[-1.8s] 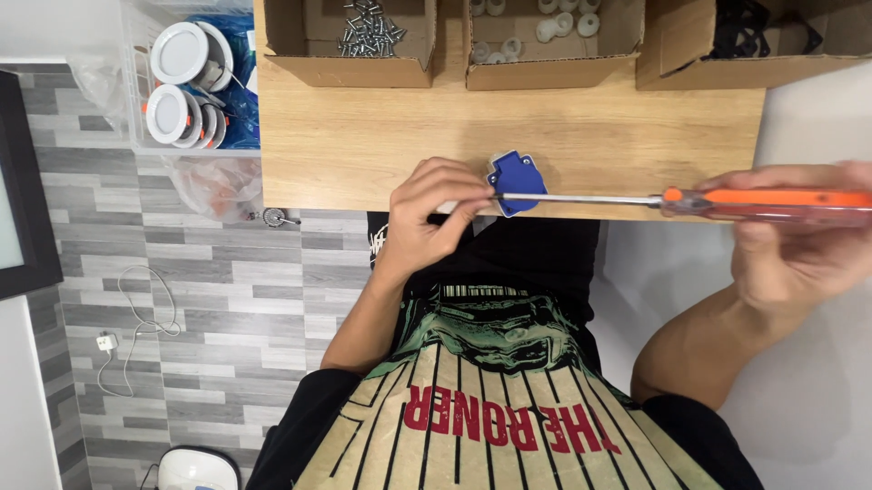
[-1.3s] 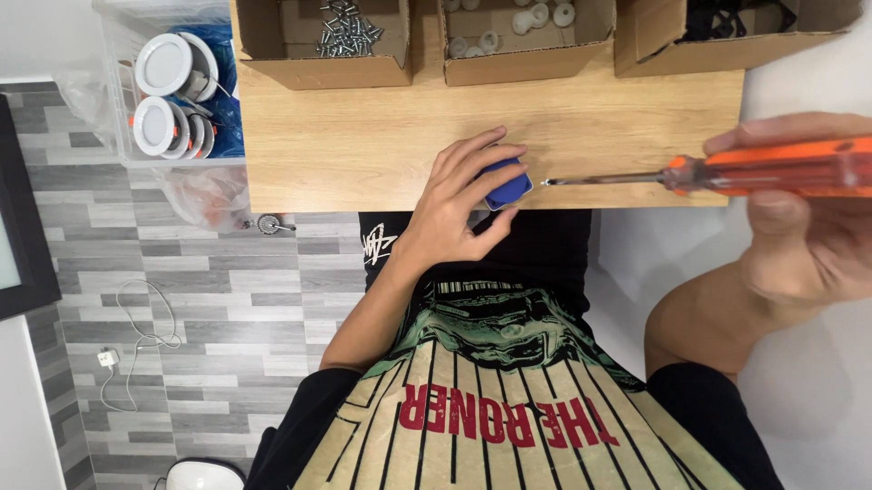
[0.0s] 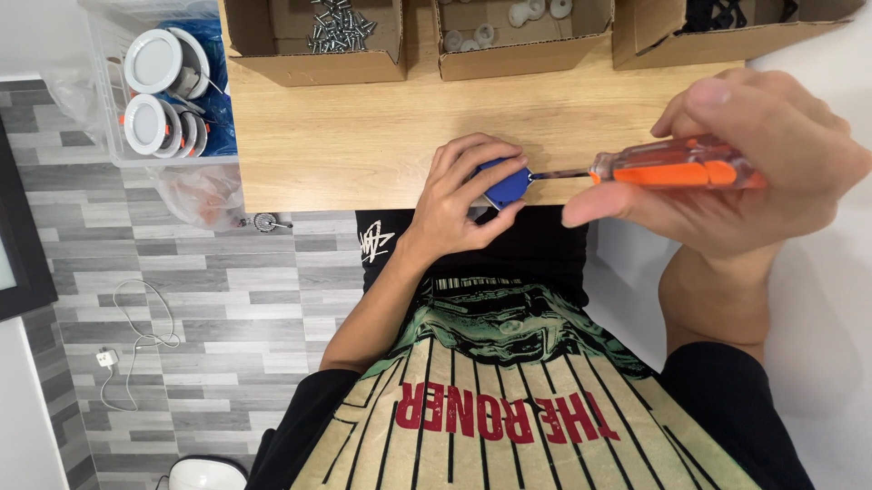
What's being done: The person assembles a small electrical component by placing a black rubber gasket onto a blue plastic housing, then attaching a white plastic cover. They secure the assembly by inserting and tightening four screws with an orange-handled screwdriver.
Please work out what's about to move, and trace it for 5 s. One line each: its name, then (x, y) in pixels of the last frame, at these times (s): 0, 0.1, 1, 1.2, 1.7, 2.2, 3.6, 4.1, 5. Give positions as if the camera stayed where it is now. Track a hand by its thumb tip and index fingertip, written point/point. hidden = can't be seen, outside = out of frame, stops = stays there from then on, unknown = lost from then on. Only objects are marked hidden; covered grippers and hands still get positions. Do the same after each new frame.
orange-handled screwdriver: (638, 169) (641, 162) (653, 149) (650, 149) (647, 146) (654, 155) (646, 166) (646, 159) (630, 163)
right hand: (569, 208)/(703, 92) (611, 214)/(685, 88) (612, 154)/(750, 56) (641, 178)/(745, 52) (619, 156)/(752, 60) (692, 177)/(790, 61) (672, 194)/(694, 99) (576, 162)/(697, 79) (575, 188)/(661, 82)

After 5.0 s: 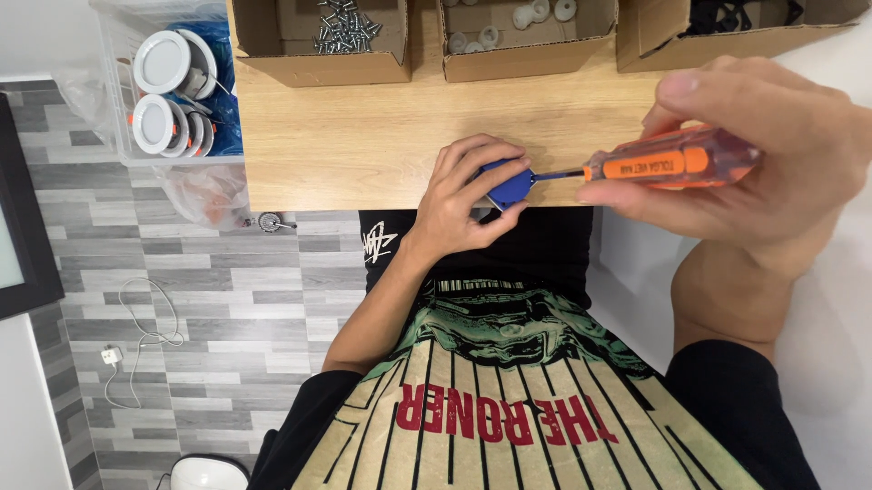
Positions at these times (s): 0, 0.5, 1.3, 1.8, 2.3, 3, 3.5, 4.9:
orange-handled screwdriver: (634, 165) (631, 157) (631, 165) (632, 163) (633, 169) (631, 196) (621, 169) (610, 157)
small metal screw: (533, 177) (532, 177) (533, 176) (533, 176) (532, 177) (532, 178) (532, 178) (520, 164)
left hand: (525, 200)/(527, 165) (524, 199)/(527, 164) (525, 196)/(526, 162) (526, 197)/(527, 161) (525, 199)/(527, 164) (528, 201)/(528, 165) (528, 201)/(527, 165) (539, 212)/(520, 158)
right hand: (579, 190)/(665, 84) (647, 173)/(681, 77) (576, 211)/(679, 110) (620, 201)/(675, 106) (564, 177)/(668, 91) (650, 225)/(633, 165) (554, 196)/(654, 122) (579, 185)/(683, 108)

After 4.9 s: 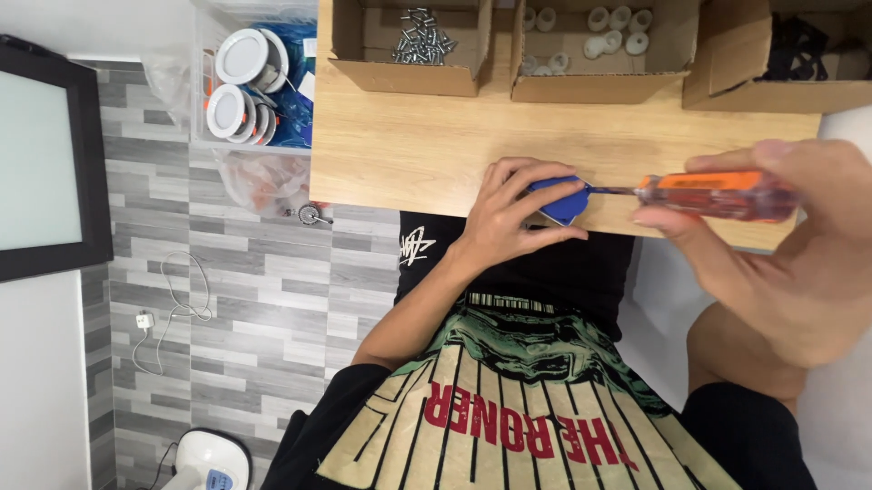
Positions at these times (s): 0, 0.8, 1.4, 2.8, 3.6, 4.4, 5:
orange-handled screwdriver: (681, 193) (668, 68) (495, 11) (665, 200) (662, 225) (737, 272) (780, 219)
small metal screw: hidden hidden hidden (505, 168) (512, 199) (564, 286) (614, 214)
left hand: (588, 239)/(579, 184) (595, 230)/(585, 186) (598, 223)/(586, 181) (497, 185)/(494, 140) (508, 204)/(509, 194) (552, 234)/(561, 212) (584, 234)/(580, 165)
right hand: (643, 217)/(768, 154) (691, 83)/(749, 38) (507, 25)/(536, 12) (732, 226)/(808, 221) (721, 246)/(800, 238) (811, 280)/outside outside/(863, 201)

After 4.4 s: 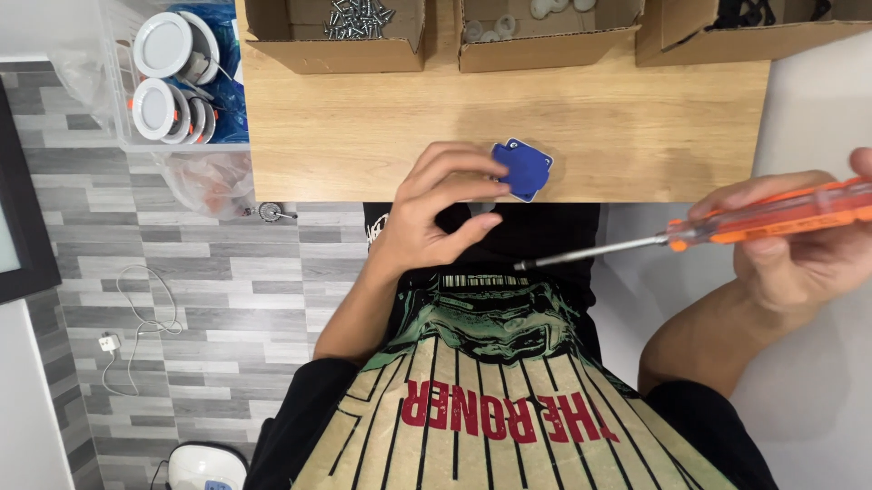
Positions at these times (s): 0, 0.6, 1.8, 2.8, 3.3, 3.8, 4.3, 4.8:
orange-handled screwdriver: (688, 234) (725, 177) (666, 136) (638, 127) (644, 126) (648, 129) (637, 147) (641, 134)
blue plastic housing: (520, 169) (512, 175) (513, 184) stops
small metal screw: (520, 265) (562, 187) (554, 172) (550, 174) (553, 173) (550, 172) (554, 176) (547, 174)
left hand: (499, 215)/(506, 190) (537, 209)/(524, 137) (547, 219)/(532, 158) (542, 229)/(538, 167) stops
right hand: (759, 235)/(846, 159) (846, 190)/(805, 150) (668, 147)/(778, 37) (583, 104)/(653, 79) (669, 133)/(680, 49) (582, 148)/(704, 61) (621, 153)/(641, 91) (587, 151)/(658, 70)

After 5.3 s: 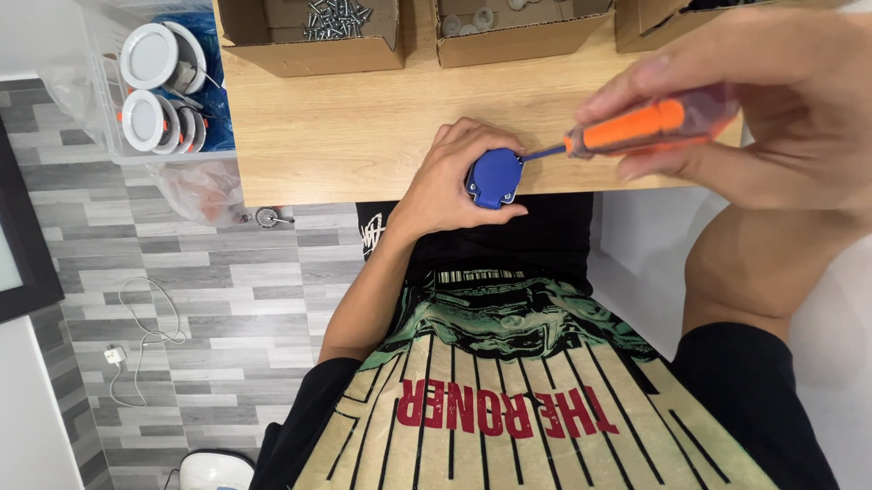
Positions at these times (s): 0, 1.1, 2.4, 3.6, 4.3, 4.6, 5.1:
orange-handled screwdriver: (616, 133) (612, 159) (588, 119) (582, 112) (586, 134) (594, 145) (608, 141)
right hand: (625, 173)/(631, 72) (632, 184)/(570, 135) (514, 112)/(586, 34) (520, 133)/(575, 43) (521, 157)/(569, 88) (597, 165)/(557, 89) (563, 199)/(591, 97)

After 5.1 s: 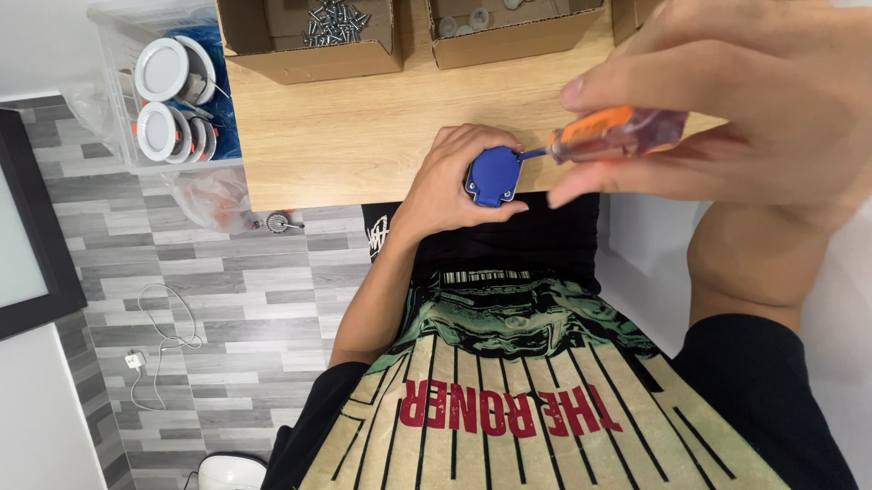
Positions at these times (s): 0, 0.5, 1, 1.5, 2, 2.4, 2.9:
orange-handled screwdriver: (595, 137) (597, 167) (589, 143) (597, 140) (633, 140) (694, 118) (694, 86)
left hand: (529, 213)/(519, 150) (529, 214)/(517, 155) (529, 213)/(518, 152) (528, 212)/(518, 151) (530, 210)/(518, 149) (523, 206)/(514, 156) (529, 186)/(523, 141)
right hand: (554, 196)/(577, 95) (634, 167)/(564, 132) (544, 188)/(579, 88) (564, 188)/(590, 86) (590, 153)/(721, 129) (844, 55)/(803, 51) (821, 37)/(823, 31)

